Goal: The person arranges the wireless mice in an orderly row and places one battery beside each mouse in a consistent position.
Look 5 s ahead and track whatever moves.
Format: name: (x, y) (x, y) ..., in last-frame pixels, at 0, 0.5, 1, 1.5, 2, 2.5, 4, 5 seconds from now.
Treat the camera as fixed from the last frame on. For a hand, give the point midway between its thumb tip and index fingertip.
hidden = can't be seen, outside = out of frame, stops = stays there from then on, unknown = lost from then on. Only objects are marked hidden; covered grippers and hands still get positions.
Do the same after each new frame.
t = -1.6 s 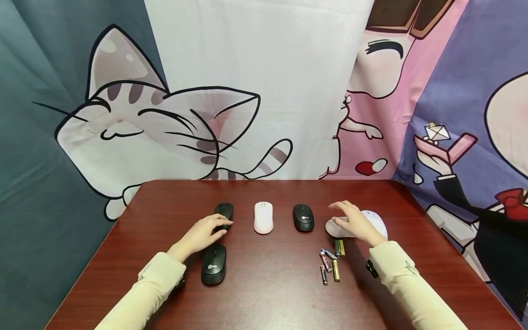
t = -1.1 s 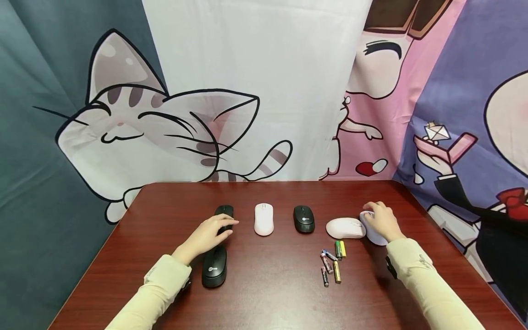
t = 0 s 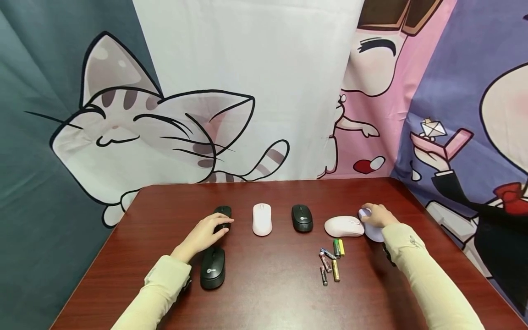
lavender wireless mouse: (372, 225) (372, 218) (348, 212) (320, 221) (285, 232) (264, 248) (261, 268) (262, 266)
right hand: (364, 216) (365, 206) (340, 201) (312, 208) (277, 221) (254, 238) (248, 257) (283, 236)

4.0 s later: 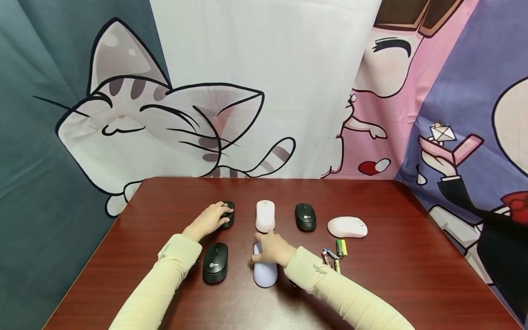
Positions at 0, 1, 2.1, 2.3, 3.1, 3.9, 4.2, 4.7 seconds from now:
large pale pink wireless mouse: (347, 227) (347, 227) (347, 227) (347, 227) (343, 226) (342, 222) (341, 217) (323, 222)
right hand: (252, 254) (288, 234) (341, 223) (341, 221) (337, 223) (337, 219) (334, 215) (316, 220)

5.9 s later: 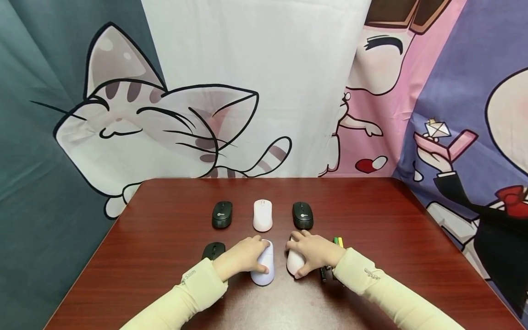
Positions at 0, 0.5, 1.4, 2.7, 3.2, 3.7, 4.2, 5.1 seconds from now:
large pale pink wireless mouse: (296, 259) (302, 260) (309, 263) stops
left hand: (268, 261) (268, 261) (267, 261) (268, 260) (267, 262) (295, 249) (326, 248) (352, 252)
right hand: (291, 267) (298, 268) (304, 273) (302, 249) (316, 233) (334, 225) (356, 208) (364, 201)

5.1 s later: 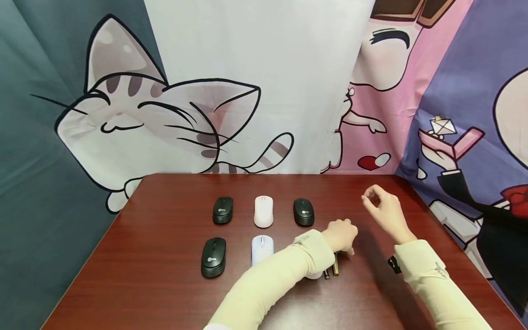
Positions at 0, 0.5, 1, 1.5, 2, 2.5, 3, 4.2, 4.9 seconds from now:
yellow battery: hidden hidden hidden hidden (322, 228) (306, 220) (282, 216) (219, 212) (204, 210)
left hand: (353, 250) (351, 253) (354, 247) (348, 242) (323, 233) (308, 225) (284, 219) (222, 213) (206, 212)
right hand: (366, 199) (375, 206) (381, 210) (379, 209) (364, 208) (345, 210) (324, 211) (258, 202) (215, 208)

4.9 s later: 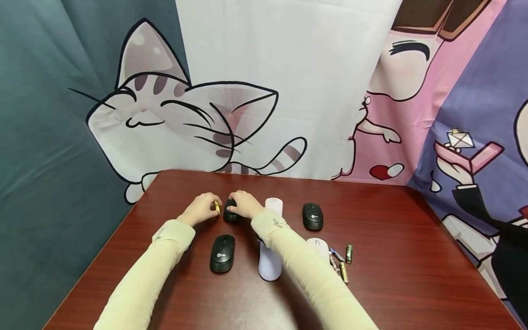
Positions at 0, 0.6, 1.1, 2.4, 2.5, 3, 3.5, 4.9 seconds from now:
left hand: (218, 209) (220, 205) (226, 205) (228, 199) (231, 200) (248, 198) (267, 209) (354, 256)
right hand: (227, 206) (228, 212) (228, 212) (235, 199) (237, 199) (261, 198) (303, 205) (371, 207)

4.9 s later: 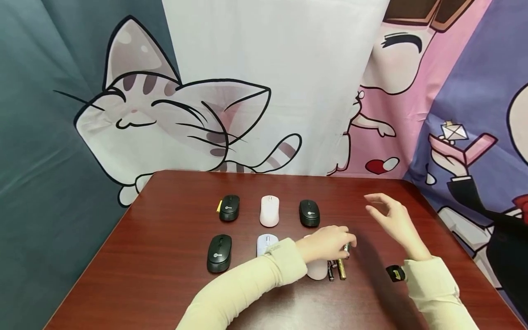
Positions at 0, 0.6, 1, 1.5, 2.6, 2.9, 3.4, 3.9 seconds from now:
green battery: (346, 247) hidden hidden hidden (285, 209) (266, 204) (253, 208) (249, 210)
left hand: (351, 252) (356, 256) (352, 258) (351, 257) (289, 213) (269, 208) (254, 213) (249, 213)
right hand: (366, 203) (377, 209) (375, 210) (372, 209) (352, 206) (342, 206) (304, 202) (271, 208)

